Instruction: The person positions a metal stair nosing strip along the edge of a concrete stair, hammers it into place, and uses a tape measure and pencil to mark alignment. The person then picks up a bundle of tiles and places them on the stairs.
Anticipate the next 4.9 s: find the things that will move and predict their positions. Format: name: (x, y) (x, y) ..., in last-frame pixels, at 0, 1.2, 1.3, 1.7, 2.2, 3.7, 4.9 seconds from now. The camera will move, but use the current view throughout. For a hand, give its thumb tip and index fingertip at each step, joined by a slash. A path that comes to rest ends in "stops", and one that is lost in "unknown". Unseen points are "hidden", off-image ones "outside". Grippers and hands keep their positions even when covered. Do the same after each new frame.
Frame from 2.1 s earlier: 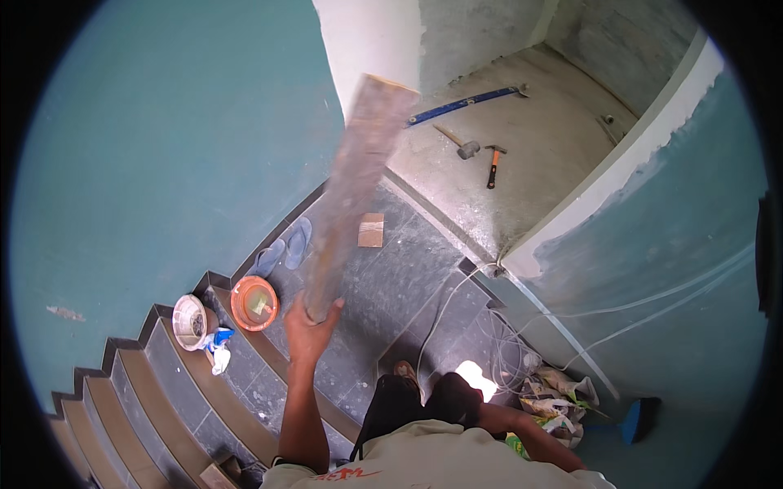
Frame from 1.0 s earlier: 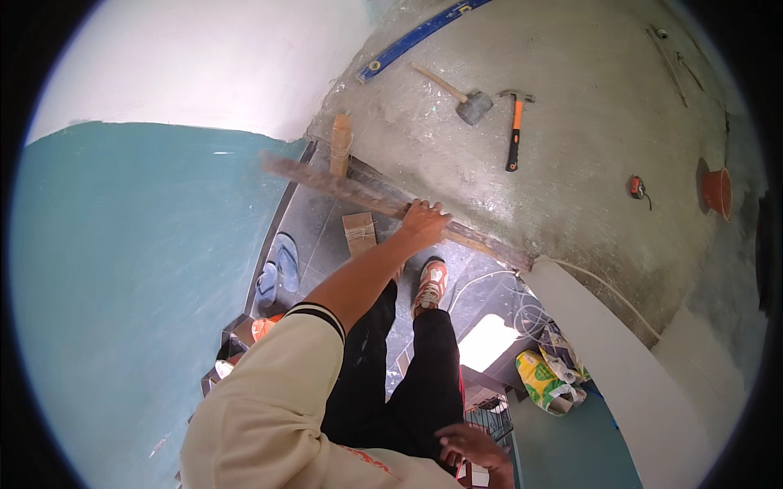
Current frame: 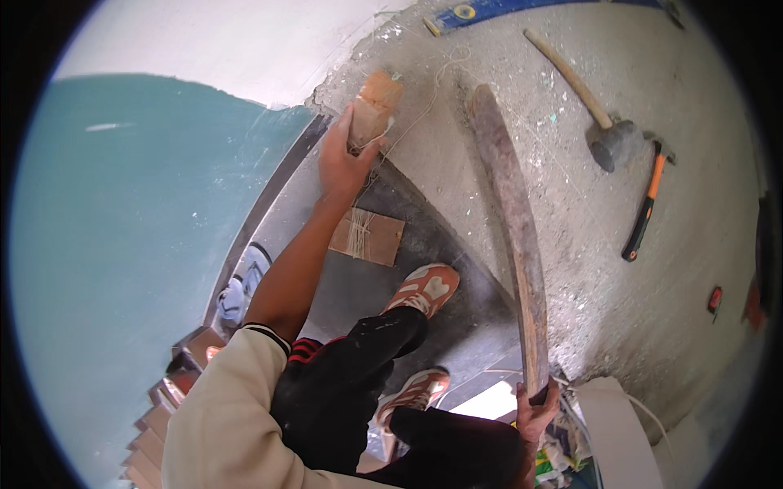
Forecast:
long wooden plank: (520, 232) (519, 191) (513, 189) (492, 179) (525, 227) (546, 263) (511, 213)
narrow tile strip with string: (373, 112) (312, 235) stops
left hand: (381, 139)/(346, 105) (290, 190)/(278, 179) (259, 216)/(250, 211) (263, 243)/(260, 236) (407, 187)/(412, 160) (469, 201)/(506, 178) (496, 228)/(523, 206)
right hand: (520, 386)/(546, 376) (550, 348)/(573, 330) (546, 337)/(570, 318) (546, 297)/(568, 276) (577, 330)/(615, 315) (564, 327)/(586, 308) (580, 348)/(598, 332)

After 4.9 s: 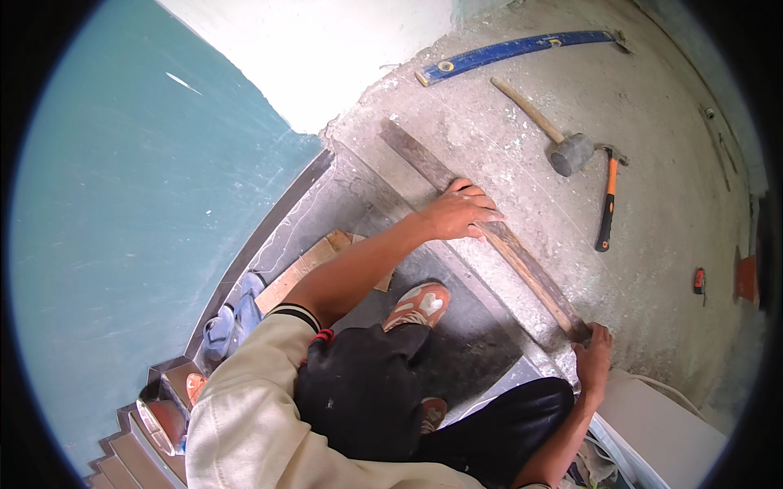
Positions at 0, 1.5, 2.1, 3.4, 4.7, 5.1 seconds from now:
long wooden plank: (492, 229) (529, 267) (534, 271) (504, 240) (511, 246) (511, 247)
orange and black claw hammer: (609, 196) (609, 196) (609, 196) (609, 196) (611, 192) (639, 209)
right hand: (577, 347)/(591, 327) (573, 335)/(581, 317) (576, 334)/(580, 315) (573, 342)/(584, 319) (600, 218)/(612, 214) (626, 240)/(627, 253)

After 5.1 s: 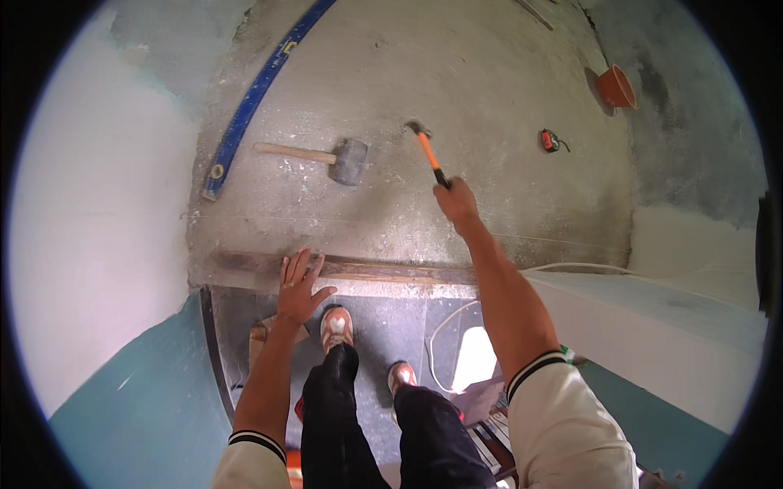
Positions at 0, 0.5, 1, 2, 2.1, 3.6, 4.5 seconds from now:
orange and black claw hammer: (433, 161) (488, 199) (545, 245) (614, 25) (614, 23) outside outside
left hand: (331, 288)/(318, 260) (325, 442)/(316, 427) unknown
right hand: (437, 191)/(447, 193) (501, 382)/(504, 389) (530, 286)/(534, 302) (611, 33)/(615, 39) (608, 28)/(612, 33) outside outside

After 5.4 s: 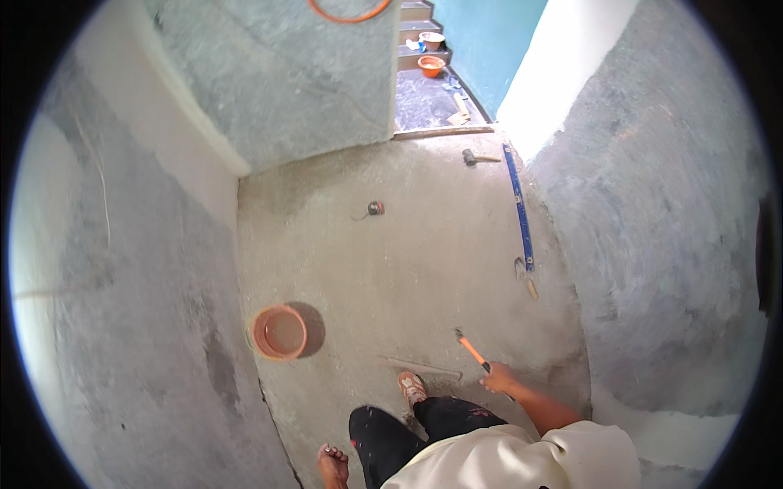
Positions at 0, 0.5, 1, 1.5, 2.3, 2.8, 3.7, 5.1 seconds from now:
orange and black claw hammer: (480, 358) (500, 322) (511, 258) (504, 195) (497, 101) (434, 62) (417, 66) (396, 110)
metal nails: hidden hidden hidden hidden hidden hidden (448, 79) (412, 118)
left hand: (326, 449)/(326, 445) (317, 340)/(317, 345) (338, 165)/(336, 168) (417, 93)/(412, 97) (460, 64)/(456, 62) (453, 51)/(455, 49) (445, 81)/(441, 82) (412, 116)/(411, 119)
right hand: (479, 383)/(486, 380) (492, 345)/(500, 347) (500, 271)/(501, 277) (496, 200)/(497, 200) (486, 96)/(484, 96) (428, 51)/(424, 58) (422, 57)/(418, 57) (407, 109)/(404, 108)

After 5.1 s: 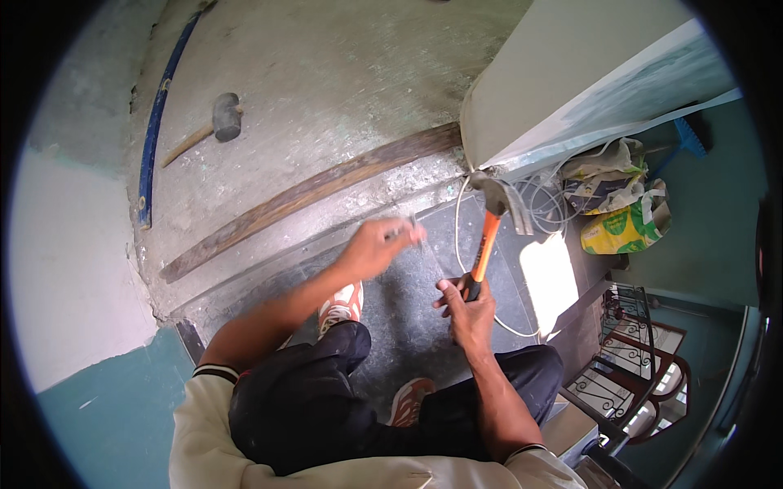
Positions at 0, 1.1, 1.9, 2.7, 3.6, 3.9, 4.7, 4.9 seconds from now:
orange and black claw hammer: (483, 254) (483, 211) (458, 179) (494, 192) (485, 173) (493, 162) (716, 213) (480, 185)
metal nails: (417, 235) (422, 134) (427, 142) hidden hidden hidden hidden hidden
left hand: (418, 230)/(416, 237) (422, 140)/(422, 136) (423, 144)/(423, 139) (379, 183)/(377, 152) (387, 178)/(378, 153) (389, 178)/(381, 152) (377, 178)/(368, 153) (391, 180)/(383, 153)
right hand: (442, 279)/(455, 289) (471, 241)/(480, 230) (463, 207)/(473, 201) (479, 221)/(481, 221) (475, 196)/(482, 197) (499, 190)/(496, 198) (626, 197)/(597, 194) (487, 217)/(492, 218)

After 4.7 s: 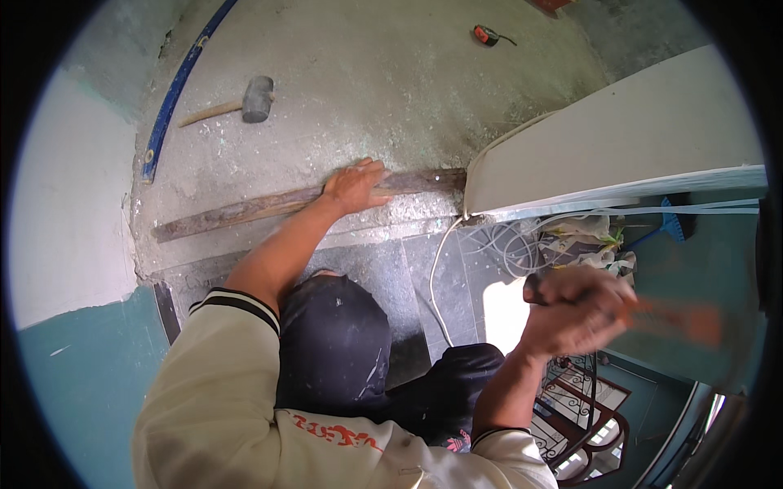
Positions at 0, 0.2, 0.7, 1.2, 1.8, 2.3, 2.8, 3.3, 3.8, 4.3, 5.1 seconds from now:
orange and black claw hammer: (655, 315) (479, 237) (487, 236) (501, 251) (450, 242) (463, 238) (491, 242) (561, 341) (484, 269) (385, 241) (377, 246)
metal nails: hidden hidden hidden hidden hidden hidden hidden hidden hidden (362, 248) (223, 213)
left hand: (387, 199)/(386, 173) (399, 204)/(399, 177) (396, 204)/(396, 177) (402, 200)/(401, 172) (402, 201)/(402, 174) (402, 203)/(403, 175) (398, 204)/(398, 177) (398, 201)/(400, 173) (398, 200)/(401, 169) (354, 243)/(359, 223) (226, 213)/(230, 210)
right hand: (588, 287)/(568, 278) (478, 266)/(481, 266) (483, 267)/(485, 266) (498, 274)/(497, 273) (455, 256)/(457, 260) (469, 254)/(477, 254) (486, 265)/(490, 267) (535, 310)/(525, 294) (451, 282)/(455, 291) (353, 267)/(368, 268) (356, 271)/(367, 272)

